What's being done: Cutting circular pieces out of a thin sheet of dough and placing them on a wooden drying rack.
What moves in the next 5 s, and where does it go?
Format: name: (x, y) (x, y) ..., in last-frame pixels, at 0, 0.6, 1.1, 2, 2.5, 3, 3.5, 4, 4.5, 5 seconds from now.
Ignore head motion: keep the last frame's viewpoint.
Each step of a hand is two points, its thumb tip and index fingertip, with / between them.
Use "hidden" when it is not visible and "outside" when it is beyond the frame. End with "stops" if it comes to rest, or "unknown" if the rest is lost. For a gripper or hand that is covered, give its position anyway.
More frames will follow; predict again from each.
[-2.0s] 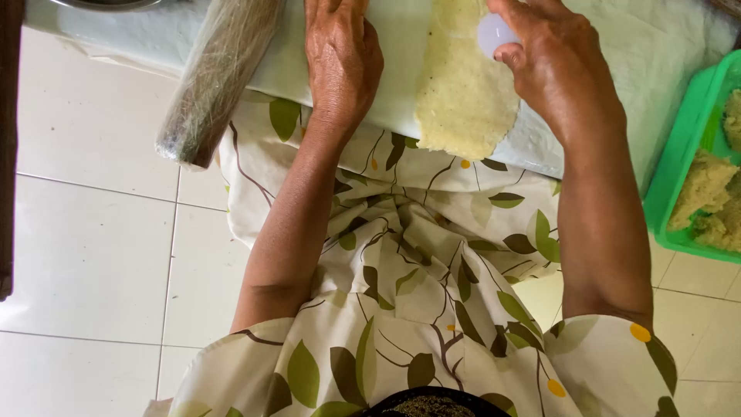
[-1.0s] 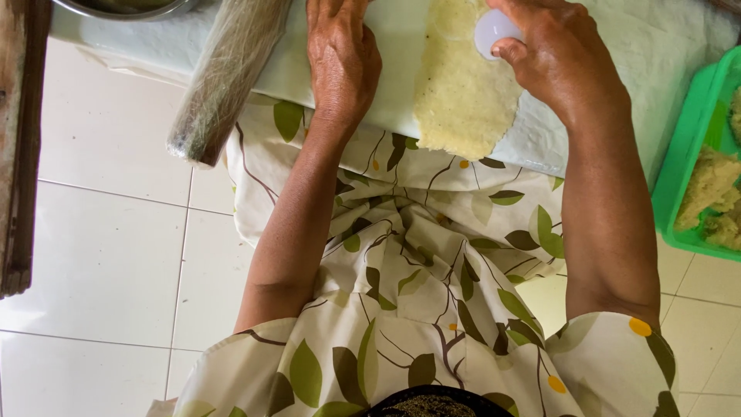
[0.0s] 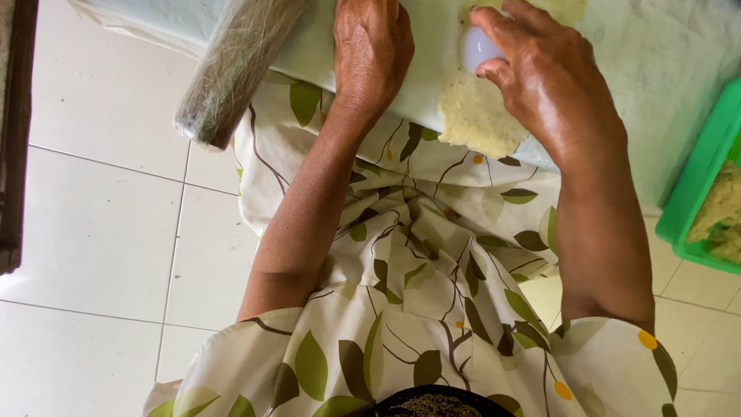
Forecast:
small translucent plastic cup cutter: (480, 51) (482, 51) (480, 54) (548, 65) (502, 62) (473, 53) (474, 53) (474, 52) (546, 70) (522, 74)
right hand: (475, 68)/(477, 22) (478, 72)/(474, 22) (483, 72)/(470, 27) (542, 89)/(551, 38) (499, 87)/(498, 35) (474, 74)/(465, 19) (475, 72)/(463, 21) (473, 73)/(465, 27) (541, 92)/(548, 35) (517, 94)/(522, 42)

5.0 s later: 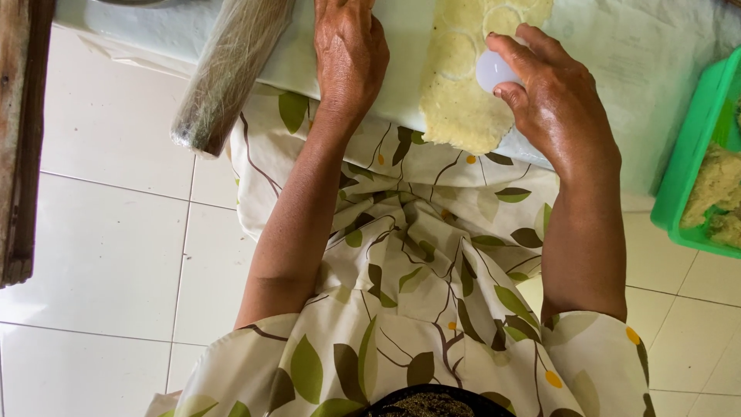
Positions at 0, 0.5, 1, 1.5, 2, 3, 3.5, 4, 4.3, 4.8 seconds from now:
small translucent plastic cup cutter: (498, 72) (498, 71) (498, 73) (495, 71) (449, 103) (439, 100) (441, 97) (442, 97) (440, 97) (503, 75)
left hand: (360, 25)/outside (360, 23)/outside (362, 22)/outside (361, 21)/outside (364, 20)/outside (364, 18)/(369, 3) (366, 14)/(367, 4) (366, 17)/(367, 11) stops
right hand: (495, 91)/(494, 41) (495, 92)/(492, 46) (496, 91)/(493, 44) (490, 88)/(494, 37) (455, 119)/(449, 69) (440, 120)/(429, 75) (441, 118)/(431, 72) (440, 115)/(434, 66) (449, 119)/(427, 77) (502, 97)/(504, 47)

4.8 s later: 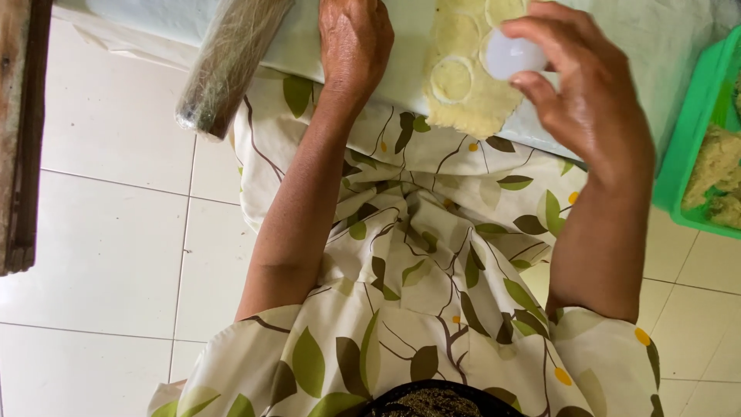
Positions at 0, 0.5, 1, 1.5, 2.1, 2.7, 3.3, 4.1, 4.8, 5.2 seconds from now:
small translucent plastic cup cutter: (512, 54) (496, 96) (493, 94) (494, 97) (499, 99) (591, 88) (594, 81) stops
left hand: (369, 3)/outside (368, 5)/outside (369, 5)/(368, 4) (369, 8)/(369, 3) (366, 11)/outside (354, 16)/outside (354, 13)/outside (357, 15)/outside stops
right hand: (509, 80)/(511, 28) (498, 115)/(493, 76) (497, 108)/(489, 72) (492, 113)/(485, 71) (496, 116)/(491, 75) (597, 95)/(600, 59) outside outside outside outside

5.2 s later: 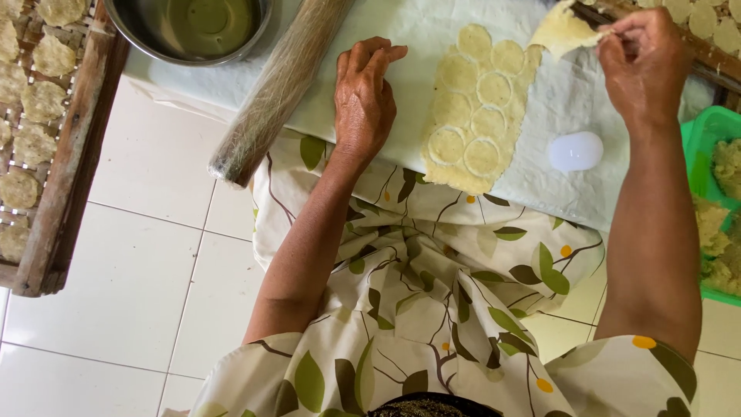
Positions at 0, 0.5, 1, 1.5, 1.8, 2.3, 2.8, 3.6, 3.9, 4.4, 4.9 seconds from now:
large strip of dough trimmings: (564, 31) (567, 76) (549, 55) (550, 96) (553, 103) (540, 103) (563, 100) (553, 102) (565, 103) stops
right hand: (612, 45)/(618, 37) (633, 113)/(613, 83) (556, 76)/(536, 72) (578, 110)/(559, 116) (605, 107)/(585, 106) (545, 126)/(529, 129) (619, 106)/(599, 102) (581, 98)/(587, 89) (610, 94)/(585, 76) (603, 96)/(605, 86) (636, 107)/(603, 93)

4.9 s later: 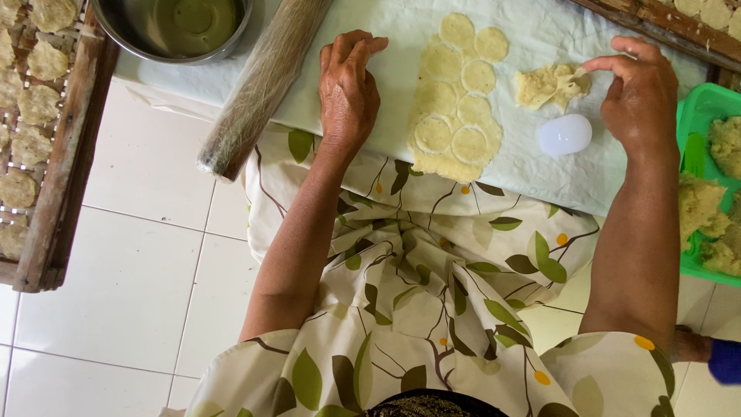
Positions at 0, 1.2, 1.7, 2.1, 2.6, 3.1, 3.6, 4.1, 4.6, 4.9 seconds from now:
left hand: (353, 80)/(379, 45) (355, 75)/(377, 37) (380, 80)/(374, 48) (358, 77)/(380, 44) stops
right hand: (626, 86)/(592, 74) (379, 18)/outside (201, 7)/(266, 7) unknown

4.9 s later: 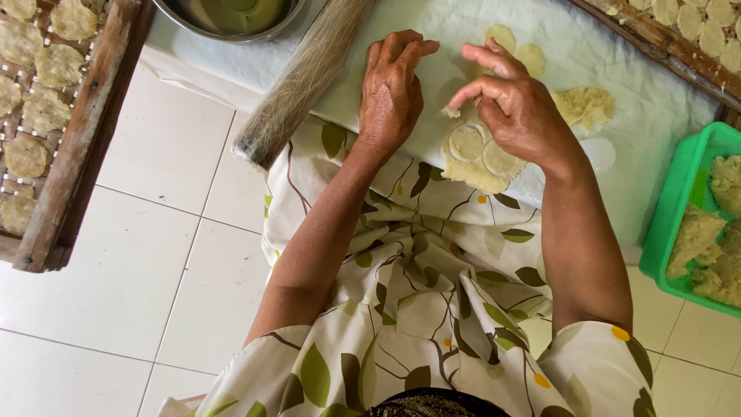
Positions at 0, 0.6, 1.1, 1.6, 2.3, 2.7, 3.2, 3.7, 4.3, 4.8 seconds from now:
small ragged dough scrap: (472, 176) (472, 176) (472, 176) (472, 176) (460, 169) (453, 159) (458, 165) (451, 161) (456, 166) (449, 168)
right hand: (485, 100)/(456, 107) (464, 95)/(461, 85) (475, 127)/(464, 130) (475, 117)/(462, 104) (465, 130)/(455, 113) (465, 142)/(452, 131) (480, 131)/(463, 124) (459, 140)/(452, 137) (474, 172)/(466, 156) (453, 166)/(444, 150)

